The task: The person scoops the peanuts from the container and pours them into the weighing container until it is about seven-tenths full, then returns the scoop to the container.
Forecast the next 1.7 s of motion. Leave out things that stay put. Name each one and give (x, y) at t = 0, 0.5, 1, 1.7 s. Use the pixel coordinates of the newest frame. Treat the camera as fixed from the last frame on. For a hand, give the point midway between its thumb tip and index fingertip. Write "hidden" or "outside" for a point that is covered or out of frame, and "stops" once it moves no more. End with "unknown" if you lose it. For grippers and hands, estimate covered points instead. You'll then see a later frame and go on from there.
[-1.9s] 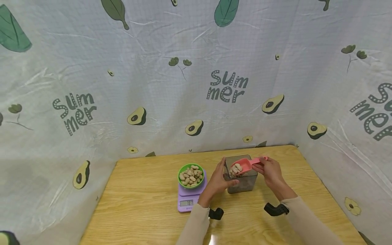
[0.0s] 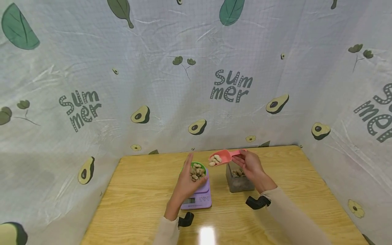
pink plastic scoop: (225, 157) (210, 158) (204, 161) (217, 158)
scoopful of peanuts: (215, 160) (201, 163) (197, 169) hidden
left hand: (197, 164) (186, 172) (186, 176) (186, 176)
right hand: (236, 150) (221, 150) (210, 151) (222, 150)

